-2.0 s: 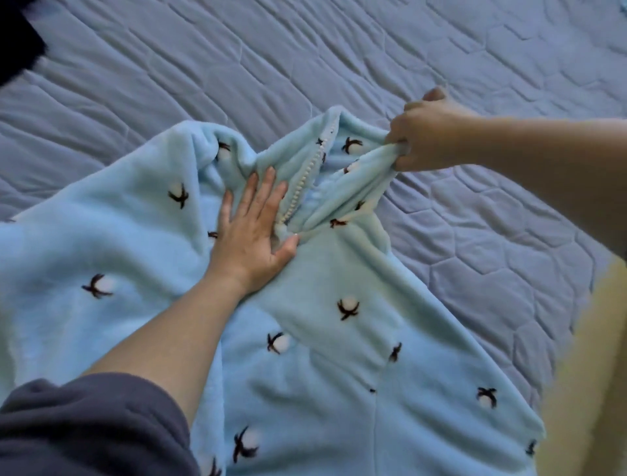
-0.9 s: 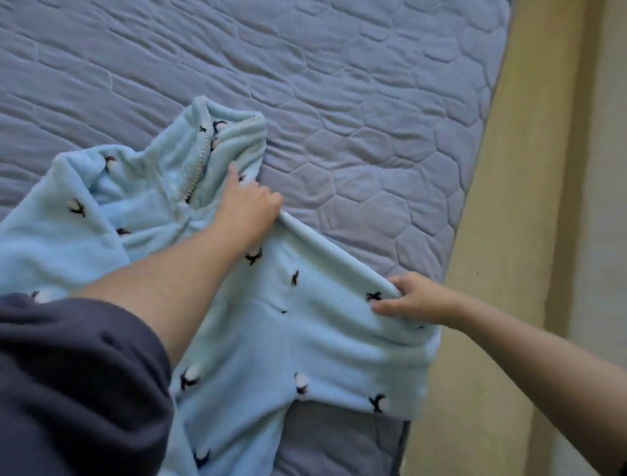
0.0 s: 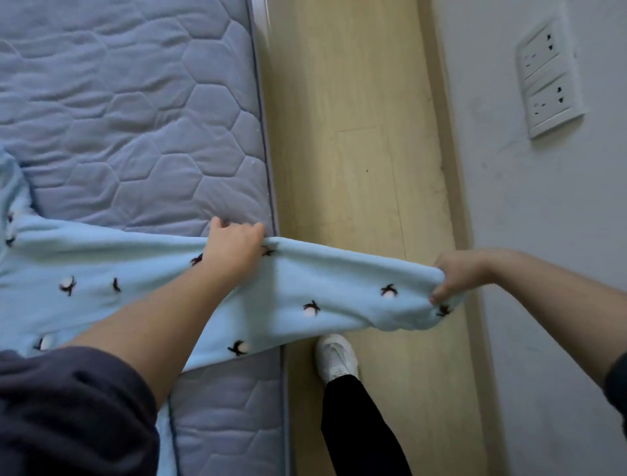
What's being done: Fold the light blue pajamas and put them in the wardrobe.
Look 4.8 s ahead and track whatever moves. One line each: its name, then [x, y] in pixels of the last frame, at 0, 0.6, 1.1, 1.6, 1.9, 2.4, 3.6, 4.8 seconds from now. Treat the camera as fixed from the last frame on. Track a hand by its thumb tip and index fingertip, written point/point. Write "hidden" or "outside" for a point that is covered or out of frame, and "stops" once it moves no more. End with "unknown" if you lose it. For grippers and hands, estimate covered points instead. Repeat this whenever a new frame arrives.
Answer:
light blue fleece pajama top: [98, 294] [37, 377] outside outside outside outside [2, 459] outside
left hand: [260, 238]/[255, 237] [337, 308]/[337, 288] outside outside outside [39, 464]/[31, 415] outside outside
right hand: [430, 304]/[436, 295] [452, 245]/[443, 257] outside outside [87, 443]/[100, 398] [153, 381]/[159, 333] [155, 404]/[154, 364] outside

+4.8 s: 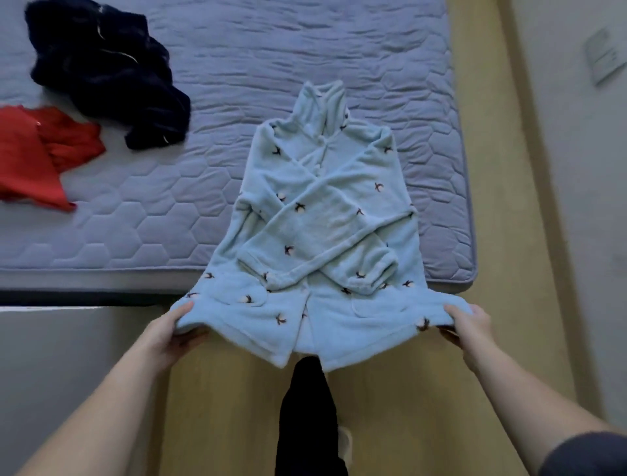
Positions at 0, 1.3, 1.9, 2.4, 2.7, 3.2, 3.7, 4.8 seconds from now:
light blue fleece pajama top: [323, 240] [324, 145] [320, 221] [320, 221] [322, 217] outside [339, 205] [340, 188]
left hand: [195, 305]/[204, 307] [290, 181]/[301, 162] [260, 252]/[231, 226] [276, 237]/[275, 246] [270, 228]/[273, 235] outside [287, 213]/[279, 229] [285, 159]/[294, 155]
right hand: [446, 310]/[448, 305] [373, 196]/[364, 180] [329, 253]/[338, 259] [336, 168]/[353, 166] [345, 171]/[348, 179] outside [399, 244]/[399, 228] [401, 164]/[402, 162]

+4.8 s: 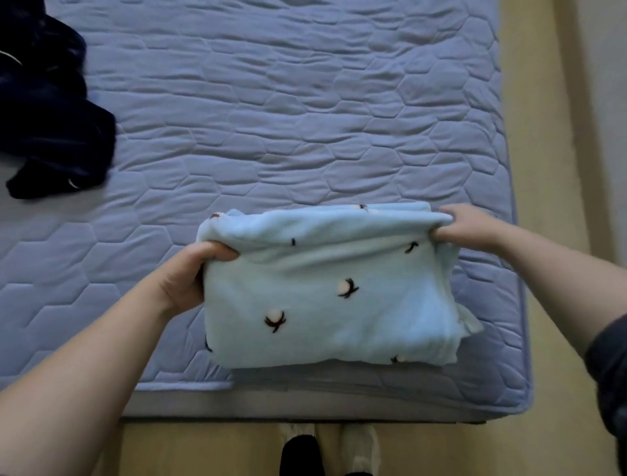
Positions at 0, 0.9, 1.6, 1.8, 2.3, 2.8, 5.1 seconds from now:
light blue fleece pajama top: [333, 290] [327, 271] [328, 285] [319, 323] hidden hidden hidden
left hand: [237, 255]/[256, 243] [286, 256]/[281, 221] [249, 267]/[249, 276] [206, 294]/[217, 297] unknown
right hand: [429, 238]/[432, 235] [319, 252]/[319, 220] [397, 274]/[413, 282] [418, 298]/[419, 306] unknown

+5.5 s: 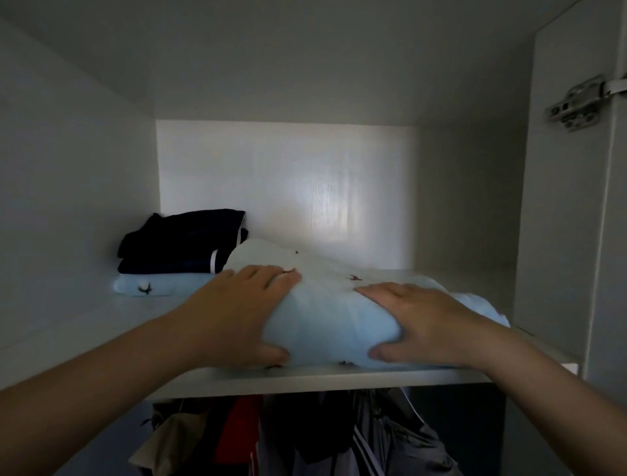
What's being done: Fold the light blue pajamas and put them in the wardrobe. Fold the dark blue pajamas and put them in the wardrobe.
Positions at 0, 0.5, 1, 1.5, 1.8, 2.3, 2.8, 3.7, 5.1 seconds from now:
light blue fleece pajama top: [338, 309] [329, 278] [311, 266] [309, 262] [316, 259] [340, 337] hidden hidden hidden
left hand: [294, 357]/[305, 267] [298, 302]/[307, 258] [284, 284]/[287, 250] [286, 281]/[287, 246] [293, 264]/[293, 239] outside unknown
right hand: [364, 351]/[348, 286] [350, 312]/[340, 269] [321, 291]/[318, 258] [323, 285]/[321, 254] [343, 304]/[337, 269] outside unknown

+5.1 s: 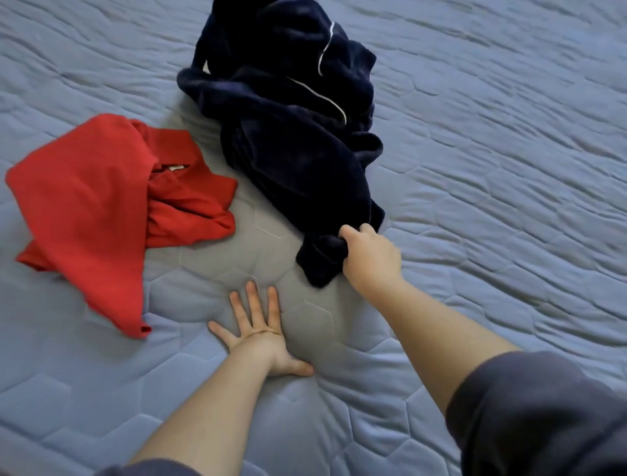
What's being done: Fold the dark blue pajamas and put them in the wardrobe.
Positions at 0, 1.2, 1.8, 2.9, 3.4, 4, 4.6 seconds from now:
dark blue velvet pajama top: [289, 123] [531, 376] [438, 342] hidden hidden hidden hidden
left hand: [313, 366]/[263, 286] [427, 415]/[461, 362] [329, 357]/[344, 356] unknown
right hand: [359, 252]/[347, 244] outside [521, 461]/[492, 432] unknown

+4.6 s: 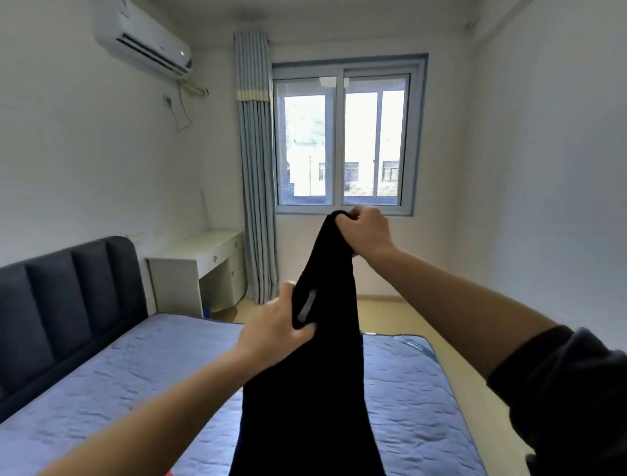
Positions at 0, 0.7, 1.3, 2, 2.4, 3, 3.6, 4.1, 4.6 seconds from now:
dark blue velvet pajama top: [309, 383] [371, 353] [371, 353] [376, 365] [357, 361] [358, 354] [353, 453] outside outside
left hand: [314, 323]/[300, 299] [267, 243]/[281, 229] [286, 245]/[277, 240] [297, 267]/[310, 264] [278, 228]/[285, 235] [269, 207]/[271, 222] [308, 347]/[304, 349] outside outside
right hand: [337, 215]/[339, 221] [470, 237]/[452, 255] [472, 221]/[464, 214] [472, 264]/[470, 261] [480, 252]/[481, 258] [491, 220]/[483, 231] [414, 364]/[415, 367] outside outside

